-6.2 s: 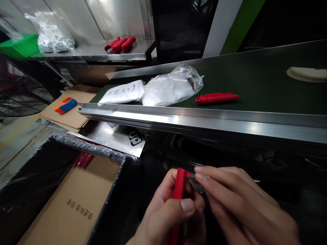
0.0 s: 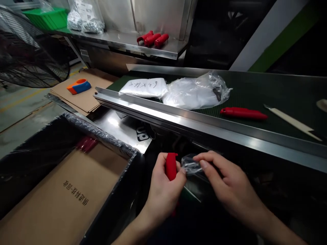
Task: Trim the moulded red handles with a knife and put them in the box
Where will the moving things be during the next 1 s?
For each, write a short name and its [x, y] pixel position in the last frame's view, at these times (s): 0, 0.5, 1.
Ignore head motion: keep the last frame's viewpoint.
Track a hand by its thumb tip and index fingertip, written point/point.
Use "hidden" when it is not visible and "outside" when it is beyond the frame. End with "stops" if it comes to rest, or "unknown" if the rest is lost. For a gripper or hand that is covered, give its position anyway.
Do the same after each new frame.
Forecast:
red moulded handle: [172, 170] [200, 176] [218, 177]
small clear plastic bag: [191, 165] [198, 167] [196, 166]
left hand: [184, 165]/[176, 164] [188, 182]/[191, 157] [195, 165]/[192, 168]
right hand: [203, 163]/[195, 162] [219, 184]/[217, 189] [241, 210]/[237, 205]

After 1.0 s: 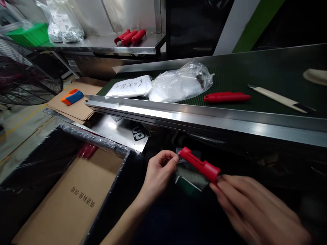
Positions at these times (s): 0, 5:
red moulded handle: [227, 97] [152, 167]
left hand: [179, 156]/[178, 159] [152, 155]/[147, 149]
right hand: [220, 192]/[215, 188] [174, 88]/[179, 94]

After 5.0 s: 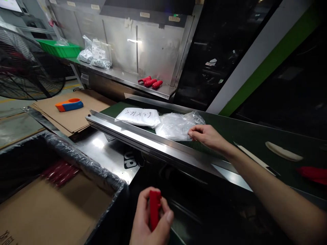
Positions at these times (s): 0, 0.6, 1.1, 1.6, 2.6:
red moulded handle: [154, 210] [173, 212] [206, 224] [209, 225] [214, 228]
small clear plastic bag: [188, 133] [193, 213] [212, 217] [196, 202] [199, 205]
left hand: [172, 199]/[159, 188] [190, 213]/[178, 200] [191, 225]/[199, 195] [188, 202]/[186, 203] [191, 203]/[189, 208]
right hand: [187, 132]/[189, 137] [200, 208]/[202, 222] [215, 233]/[212, 222] unknown

